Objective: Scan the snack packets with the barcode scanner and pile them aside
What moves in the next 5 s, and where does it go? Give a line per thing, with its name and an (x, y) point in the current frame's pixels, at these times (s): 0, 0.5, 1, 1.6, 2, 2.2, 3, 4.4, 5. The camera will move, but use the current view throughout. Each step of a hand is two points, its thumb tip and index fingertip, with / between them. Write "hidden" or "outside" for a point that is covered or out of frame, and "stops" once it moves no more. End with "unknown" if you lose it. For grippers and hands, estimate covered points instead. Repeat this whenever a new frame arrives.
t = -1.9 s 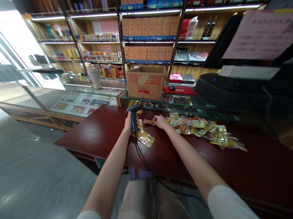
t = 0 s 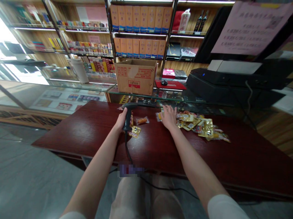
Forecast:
black barcode scanner: (128, 114) (126, 113) (134, 120) (138, 120) (131, 117) (125, 115) (120, 110) (136, 119) (130, 115)
orange sausage snack packet: (142, 120) (149, 112) (152, 114) (154, 110) (160, 106) hidden hidden hidden hidden
gold foil snack packet: (135, 131) (135, 131) (135, 131) (135, 131) (135, 131) (135, 131) (139, 124) (154, 111) (167, 111)
left hand: (127, 106)/(133, 114) (123, 104)/(131, 111) (135, 110)/(140, 119) (139, 113)/(143, 122) (132, 109)/(135, 117) (125, 108)/(128, 114) (116, 104)/(125, 110) (138, 113)/(140, 121) (130, 108)/(132, 116)
right hand: (158, 114)/(159, 108) (150, 114)/(151, 119) (153, 111)/(152, 117) (157, 108)/(153, 114) (162, 110)/(161, 106) (169, 113)/(169, 108) (143, 125)/(144, 119) (159, 115)/(155, 116) (164, 113)/(170, 111)

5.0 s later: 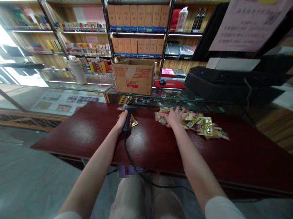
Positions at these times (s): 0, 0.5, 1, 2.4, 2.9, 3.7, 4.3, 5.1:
black barcode scanner: (128, 116) (121, 111) (120, 111) (119, 111) (123, 112) (118, 108) (127, 113) (136, 114)
gold foil snack packet: (134, 122) (134, 122) (136, 122) (168, 108) hidden hidden hidden hidden
left hand: (128, 108)/(131, 116) (116, 103)/(125, 110) (115, 104)/(123, 111) (123, 107)/(123, 110) (128, 108)/(126, 109) (119, 104)/(123, 107) (131, 107)/(132, 113) (138, 109)/(143, 115)
right hand: (163, 112)/(169, 110) (155, 113)/(154, 108) (145, 120)/(145, 120) (172, 108)/(172, 108) (159, 112)/(158, 109) unknown

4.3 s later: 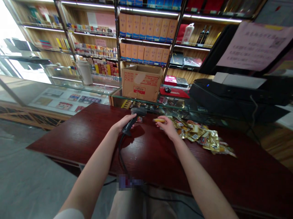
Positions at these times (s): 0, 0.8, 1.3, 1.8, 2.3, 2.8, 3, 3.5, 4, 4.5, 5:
black barcode scanner: (133, 119) (143, 122) (144, 123) (145, 123) (145, 123) (132, 117) (131, 118) (136, 123) (131, 120) stops
small yellow snack packet: (159, 120) (161, 119) (162, 121) (162, 123) (162, 123) (179, 117) (184, 119) hidden hidden hidden hidden
small red and clear snack packet: (140, 120) (140, 120) (140, 120) (140, 120) (140, 120) (140, 120) (140, 120) (150, 124) (151, 123) (153, 123) (159, 124)
left hand: (138, 114)/(138, 120) (146, 116)/(149, 123) (147, 117)/(149, 124) (148, 119)/(150, 124) (149, 121)/(150, 126) (135, 109)/(135, 115) (134, 111)/(135, 117) (139, 116)/(140, 123) (135, 111)/(137, 117) stops
right hand: (156, 122)/(158, 118) (162, 121)/(163, 115) (161, 124)/(162, 120) (162, 123)/(161, 117) (160, 124)/(160, 118) (176, 117)/(179, 114) (184, 120)/(186, 116) (150, 129)/(148, 125) (147, 131)/(146, 125) (146, 132)/(145, 126) (152, 130)/(150, 129)

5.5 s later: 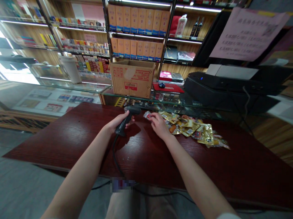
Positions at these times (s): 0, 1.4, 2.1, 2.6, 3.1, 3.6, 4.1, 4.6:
black barcode scanner: (127, 118) (125, 116) (114, 114) (124, 116) (132, 119) (132, 119) (140, 121) (185, 128)
small red and clear snack packet: (148, 115) (169, 115) hidden hidden hidden hidden hidden (176, 117)
small yellow snack packet: (132, 112) (132, 112) (127, 110) (142, 114) (149, 116) (164, 108) (201, 116) hidden
left hand: (130, 110)/(134, 118) (128, 108)/(131, 114) (116, 104)/(118, 110) (127, 106)/(132, 114) (134, 110)/(139, 119) (134, 111)/(139, 120) (141, 115)/(146, 118) (174, 121)/(168, 118)
right hand: (153, 121)/(147, 121) (166, 116)/(165, 116) (133, 115)/(134, 112) (152, 118)/(151, 121) (154, 118)/(152, 119) (165, 112)/(163, 111) (178, 113)/(179, 111) (181, 131)/(178, 127)

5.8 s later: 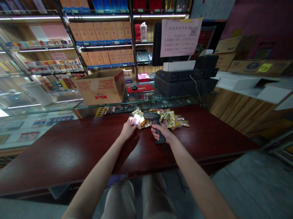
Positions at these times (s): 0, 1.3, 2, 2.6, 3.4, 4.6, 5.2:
black barcode scanner: (156, 125) (169, 125) (166, 127) (166, 129) (171, 125) stops
gold foil snack packet: (138, 114) (138, 114) (138, 114) (138, 114) (139, 116) (141, 118) (111, 123)
small red and clear snack packet: (135, 120) (107, 128) stops
slim yellow snack packet: hidden (141, 120) (139, 123) (129, 119) (101, 126) stops
left hand: (137, 124)/(135, 121) (143, 120)/(142, 118) (140, 119)/(136, 119) (132, 120)/(130, 118) (136, 116)/(131, 116) (140, 124)/(140, 117) (111, 124)/(110, 120)
right hand: (152, 125)/(152, 126) (166, 125)/(166, 125) (164, 128)/(161, 128) (164, 129)/(162, 129) (168, 125)/(169, 127) (166, 128)/(164, 128) (165, 127)/(166, 128)

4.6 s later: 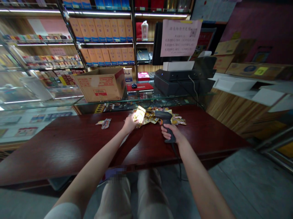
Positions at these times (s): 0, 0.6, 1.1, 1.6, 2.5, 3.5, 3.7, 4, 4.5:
gold foil snack packet: (140, 114) (111, 118) (116, 121) stops
small pink snack packet: hidden hidden (129, 117) (133, 112) (132, 111) (110, 121) stops
left hand: (139, 121)/(139, 115) (110, 120)/(109, 117) (131, 122)/(129, 119) (135, 110)/(132, 114) (136, 112)/(131, 114) (136, 126)/(131, 123) (135, 126)/(129, 122) (137, 125)/(133, 121) (136, 125)/(133, 122)

